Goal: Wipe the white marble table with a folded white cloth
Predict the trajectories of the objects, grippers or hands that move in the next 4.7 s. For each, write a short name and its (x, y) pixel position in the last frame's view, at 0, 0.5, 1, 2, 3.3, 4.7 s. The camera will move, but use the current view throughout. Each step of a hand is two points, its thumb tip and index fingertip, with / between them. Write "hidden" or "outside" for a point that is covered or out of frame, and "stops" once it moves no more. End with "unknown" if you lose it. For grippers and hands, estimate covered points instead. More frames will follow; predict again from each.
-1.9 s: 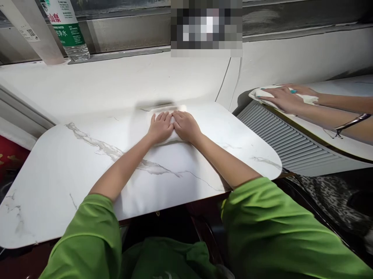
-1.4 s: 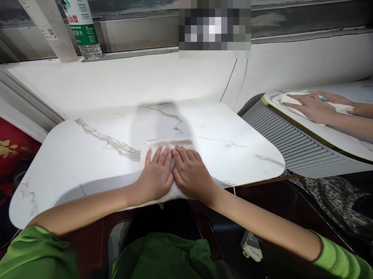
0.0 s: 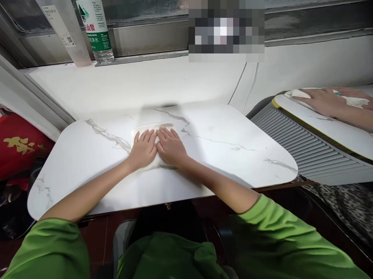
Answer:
folded white cloth: (154, 146) (138, 167) (128, 125) (107, 171) (102, 143) (139, 128)
left hand: (154, 144)/(157, 134) (138, 168)/(141, 153) (128, 123)/(131, 116) (103, 174)/(111, 160) (99, 137)/(102, 130) (137, 123)/(140, 118)
right hand: (159, 141)/(156, 131) (143, 166)/(140, 149) (132, 120)/(129, 116) (108, 172)/(105, 155) (106, 139)/(105, 130) (141, 126)/(138, 119)

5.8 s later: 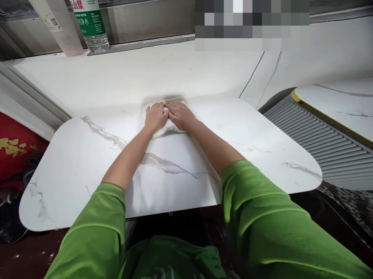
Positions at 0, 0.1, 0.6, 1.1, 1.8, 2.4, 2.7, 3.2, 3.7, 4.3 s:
folded white cloth: (166, 118) (166, 117) (181, 144) (231, 169) (204, 113) (209, 130) (247, 166) (247, 132) (228, 110) (230, 155)
left hand: (163, 111)/(165, 106) (163, 111)/(165, 105) (179, 137)/(179, 127) (231, 159)/(228, 145) (202, 103)/(203, 100) (208, 124)/(205, 114) (251, 163)/(243, 145) (248, 127)/(244, 115) (228, 104)/(226, 97) (229, 149)/(229, 134)
right hand: (168, 112)/(163, 106) (168, 112)/(163, 106) (183, 141)/(179, 129) (235, 166)/(225, 147) (206, 106)/(198, 100) (212, 127)/(205, 117) (254, 165)/(238, 146) (254, 128)/(238, 117) (234, 101)/(224, 96) (234, 145)/(226, 133)

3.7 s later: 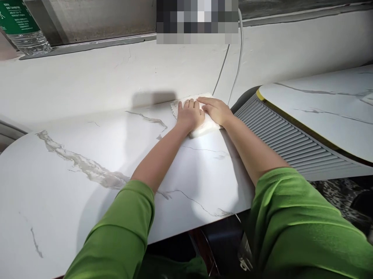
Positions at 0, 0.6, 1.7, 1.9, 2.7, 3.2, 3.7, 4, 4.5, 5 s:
folded white cloth: (199, 115) (200, 167) (165, 119) (166, 124) (149, 183) (132, 127) (132, 133) (122, 187) (103, 159) (100, 133)
left hand: (197, 111)/(195, 103) (197, 161)/(197, 145) (165, 113)/(167, 107) (165, 120)/(165, 111) (149, 180)/(150, 160) (129, 124)/(132, 116) (129, 132)/(132, 122) (120, 186)/(125, 164) (98, 157)/(104, 144) (97, 130)/(104, 122)
right hand: (203, 107)/(194, 101) (203, 157)/(195, 142) (170, 112)/(164, 107) (170, 118)/(164, 111) (155, 177)/(148, 158) (134, 121)/(130, 115) (134, 129)/(131, 121) (125, 183)/(123, 162) (103, 156)/(103, 142) (100, 130)/(102, 123)

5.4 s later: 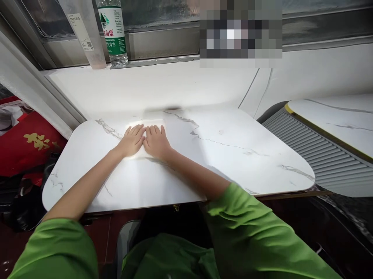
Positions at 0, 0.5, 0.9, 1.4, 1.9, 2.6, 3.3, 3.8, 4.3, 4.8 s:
folded white cloth: (144, 139) (121, 169) (121, 133) (121, 127) (106, 163) (111, 130) (121, 138) (144, 169) (147, 124) (153, 133)
left hand: (143, 136)/(146, 129) (117, 168)/(120, 156) (118, 129)/(122, 124) (120, 124)/(123, 120) (102, 162)/(108, 151) (108, 127)/(112, 121) (117, 134)/(121, 128) (145, 166)/(146, 155) (146, 120)/(147, 116) (151, 132)/(153, 126)
right hand: (145, 138)/(147, 128) (120, 167)/(121, 158) (121, 129)/(122, 125) (123, 124)/(123, 119) (103, 164)/(107, 148) (110, 126)/(111, 122) (121, 134)/(121, 128) (149, 166)/(143, 152) (151, 119)/(145, 117) (156, 130)/(151, 124)

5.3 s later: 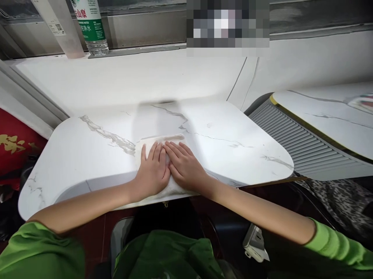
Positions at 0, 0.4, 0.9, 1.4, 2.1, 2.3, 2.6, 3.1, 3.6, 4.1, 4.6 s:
folded white cloth: (163, 167) (163, 133) (162, 115) (178, 152) (183, 121) (179, 114) (181, 117) (227, 158) (227, 134) (205, 113) (206, 126)
left hand: (167, 165)/(166, 149) (161, 128)/(162, 119) (160, 112)/(161, 107) (184, 149)/(179, 136) (186, 117)/(185, 110) (181, 109)/(180, 103) (183, 114)/(181, 107) (238, 156)/(226, 140) (234, 132)/(227, 121) (207, 108)/(208, 102) (208, 125)/(207, 117)
right hand: (170, 162)/(163, 146) (165, 127)/(158, 118) (165, 111)/(159, 107) (186, 147)/(175, 135) (188, 117)/(179, 111) (184, 109)/(177, 105) (186, 113)/(180, 108) (236, 152)/(222, 141) (235, 129)/(221, 121) (211, 106)/(203, 102) (212, 122)/(204, 116)

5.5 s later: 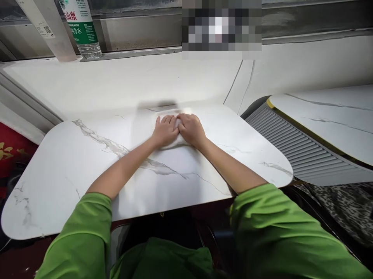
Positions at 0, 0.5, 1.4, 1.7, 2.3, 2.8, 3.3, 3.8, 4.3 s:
folded white cloth: (174, 129) (170, 120) (152, 145) (145, 123) (142, 155) (126, 153) (121, 124) (111, 162) (93, 162)
left hand: (177, 126)/(177, 118) (172, 117)/(172, 111) (150, 143)/(151, 132) (142, 119)/(144, 113) (142, 152)/(142, 140) (124, 151)/(127, 141) (119, 124)/(122, 116) (108, 164)/(114, 148) (90, 163)/(95, 148)
right hand: (180, 123)/(174, 120) (177, 114)/(171, 111) (155, 141)/(151, 132) (148, 118)/(144, 113) (146, 151)/(141, 139) (127, 152)/(125, 139) (123, 122)/(122, 116) (110, 164)/(111, 148) (91, 164)/(93, 148)

